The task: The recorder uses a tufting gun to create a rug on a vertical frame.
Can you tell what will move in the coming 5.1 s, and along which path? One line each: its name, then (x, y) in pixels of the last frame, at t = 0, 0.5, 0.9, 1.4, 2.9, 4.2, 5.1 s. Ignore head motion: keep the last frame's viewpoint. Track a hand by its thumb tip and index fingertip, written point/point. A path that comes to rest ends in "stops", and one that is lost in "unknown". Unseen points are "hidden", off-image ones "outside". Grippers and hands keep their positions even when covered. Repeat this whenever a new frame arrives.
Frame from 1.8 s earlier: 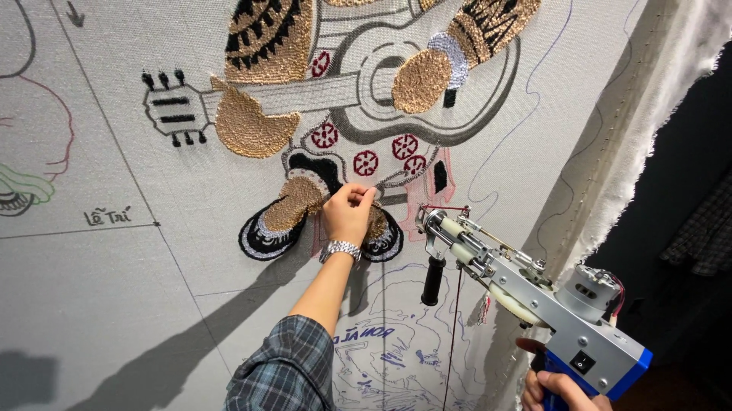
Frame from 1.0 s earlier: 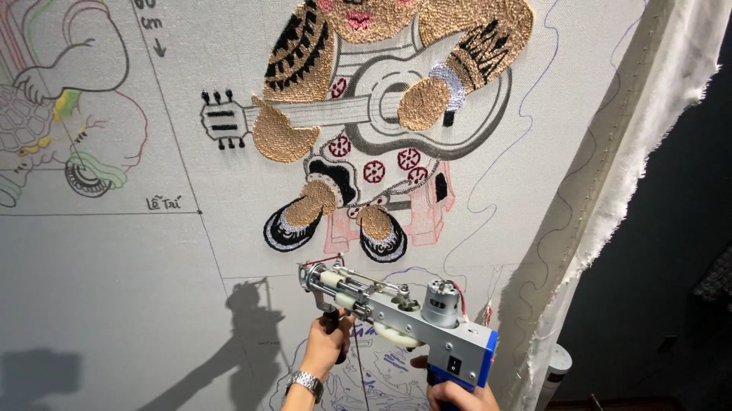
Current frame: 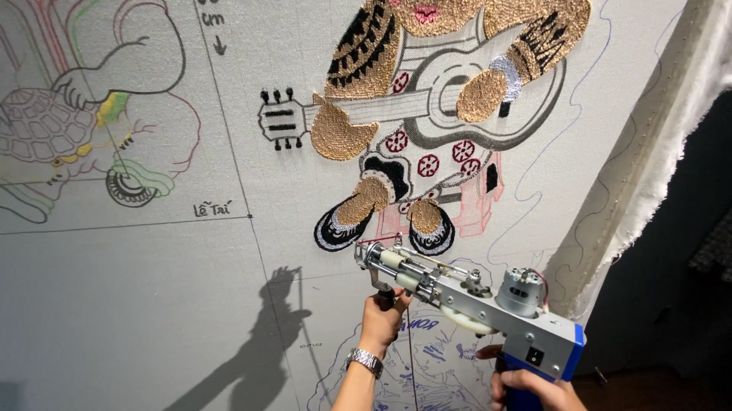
blue and silver tufting gun: (489, 314) (514, 274) (524, 269) (508, 257) (493, 248) (505, 250) (469, 241)
left hand: (409, 296)/(405, 294) (426, 265)/(425, 271) (435, 265)/(429, 270) (434, 244)/(430, 251) (430, 237)/(419, 249) (432, 240)/(424, 251) (414, 227)/(403, 240)
right hand: (505, 373)/(492, 355) (530, 331)/(508, 326) (538, 335)/(513, 322) (515, 319)/(498, 308) (492, 308)/(480, 296) (509, 315)/(491, 301) (458, 292)/(448, 284)

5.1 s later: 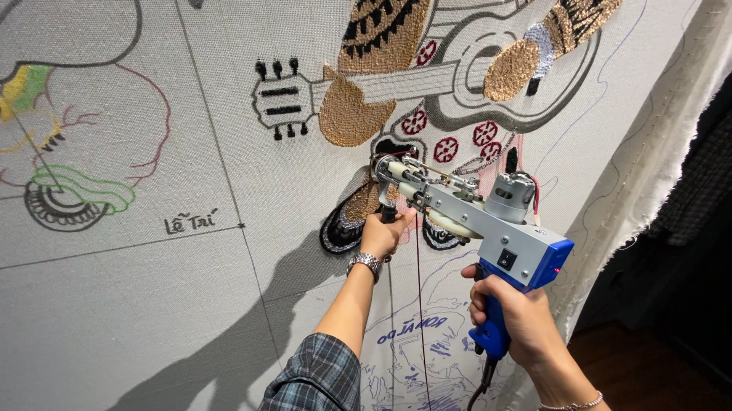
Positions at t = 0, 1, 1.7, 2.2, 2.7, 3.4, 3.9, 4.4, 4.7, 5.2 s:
blue and silver tufting gun: (480, 225) (489, 222) (537, 231) (534, 234) (530, 233) (522, 231) (497, 220) (492, 217) (495, 214) (510, 223)
left hand: (414, 212)/(402, 226) (419, 210)/(411, 221) (447, 226)/(449, 229) (448, 236)/(446, 243) (446, 235)/(445, 240) (445, 230)/(443, 234) (427, 214)/(426, 218) (424, 213)/(423, 212) (425, 210)/(422, 209) (436, 221)/(433, 219)
right hand: (480, 283)/(465, 274) (485, 275)/(469, 269) (552, 309)/(522, 290) (553, 313)/(520, 292) (548, 309)/(517, 290) (541, 305)/(513, 286) (501, 283)/(482, 268) (490, 276)/(479, 272) (492, 274)/(476, 268) (520, 290)/(507, 285)

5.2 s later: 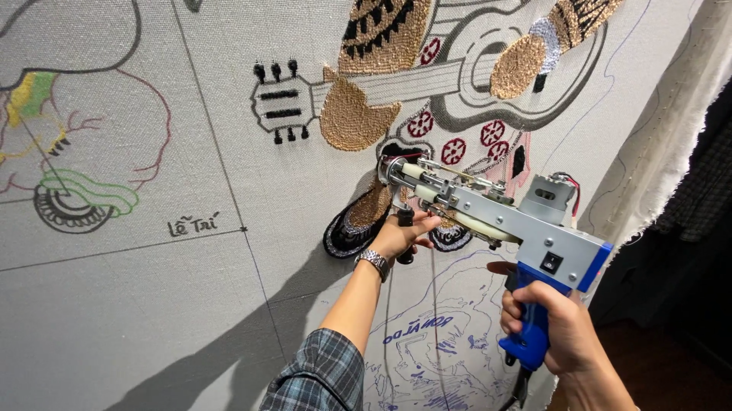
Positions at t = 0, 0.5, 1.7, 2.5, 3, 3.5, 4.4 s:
blue and silver tufting gun: (510, 223) (553, 244) (553, 257) (541, 247) (540, 241) (529, 231) (496, 220)
left hand: (436, 220)/(434, 218) (455, 227)/(450, 228) (400, 202)/(395, 203) (450, 242)/(445, 244) (448, 242)/(443, 244) (447, 237)/(442, 239) (435, 210)/(427, 217)
right hand: (520, 291)/(506, 285) (567, 317)/(547, 307) (570, 335)/(542, 307) (557, 319)/(526, 298) (555, 315)/(526, 295) (545, 302)/(540, 297) (498, 281)/(486, 275)

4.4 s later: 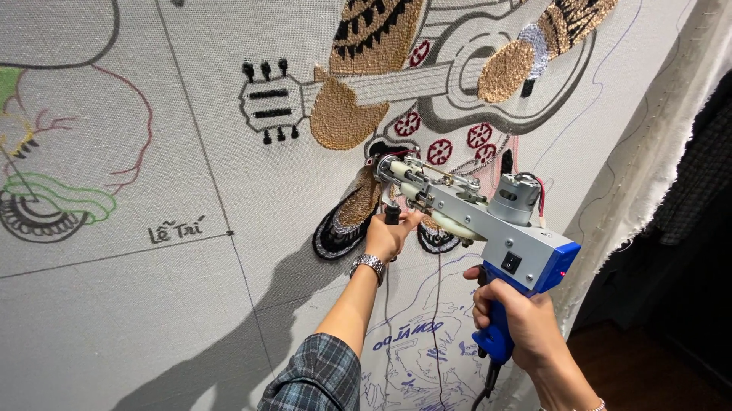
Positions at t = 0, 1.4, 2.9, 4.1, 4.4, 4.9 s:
blue and silver tufting gun: (483, 225) (540, 248) (492, 226) (491, 223) (498, 228) (551, 258)
left hand: (423, 214)/(415, 221) (455, 248)/(452, 249) (425, 220)/(426, 224) (421, 215)/(422, 215) (429, 221)/(421, 213) (455, 242)/(449, 248)
right hand: (484, 286)/(473, 280) (556, 321)/(523, 295) (500, 288)/(483, 273) (493, 284)/(478, 279) (507, 293)/(484, 278) (566, 338)/(541, 313)

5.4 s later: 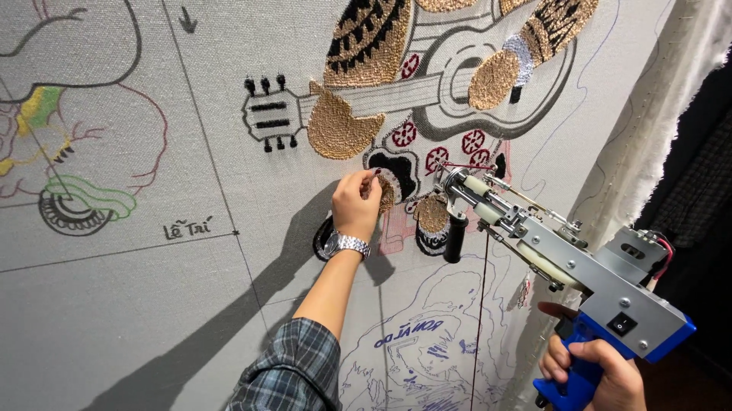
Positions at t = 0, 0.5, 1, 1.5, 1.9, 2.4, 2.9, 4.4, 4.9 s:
blue and silver tufting gun: (572, 268) (560, 270) (549, 270) (530, 267) (525, 257) (521, 255) (522, 253) (478, 228) (481, 227)
left hand: (377, 180)/(372, 176) (374, 174)/(372, 175) (398, 216)/(394, 220) (450, 252)/(449, 247) (447, 247)/(445, 250) (443, 251)/(439, 255) (442, 251)/(438, 254) (427, 220)/(423, 218) (429, 220)/(424, 218)
right hand: (582, 346)/(546, 311) (570, 346)/(555, 321) (562, 348)/(535, 319) (546, 340)/(523, 316) (538, 328)/(510, 304) (533, 323)/(508, 303) (534, 320)/(523, 309) (477, 284)/(469, 279) (480, 283)/(472, 276)

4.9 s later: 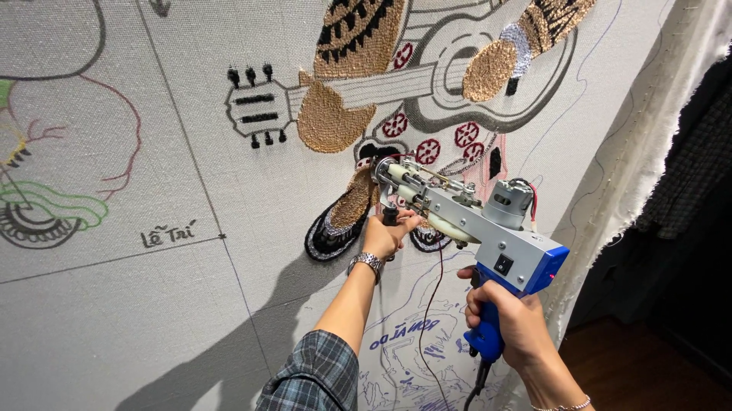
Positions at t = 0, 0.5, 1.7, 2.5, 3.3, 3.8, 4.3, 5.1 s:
blue and silver tufting gun: (475, 226) (493, 234) (512, 248) (480, 228) (482, 227) (497, 229) (545, 253) (550, 280)
left hand: (419, 219)/(414, 217) (428, 228)/(425, 229) (444, 249)/(439, 248) (426, 223)/(422, 225) (423, 218)/(420, 217) (429, 229)/(433, 224) (451, 238)/(449, 243) (370, 175)/(367, 178)
right hand: (477, 288)/(467, 281) (507, 304)/(491, 295) (533, 321)/(502, 296) (491, 292)/(473, 275) (488, 286)/(476, 280) (514, 297)/(488, 279) (563, 334)/(535, 303) (568, 361)/(536, 321)

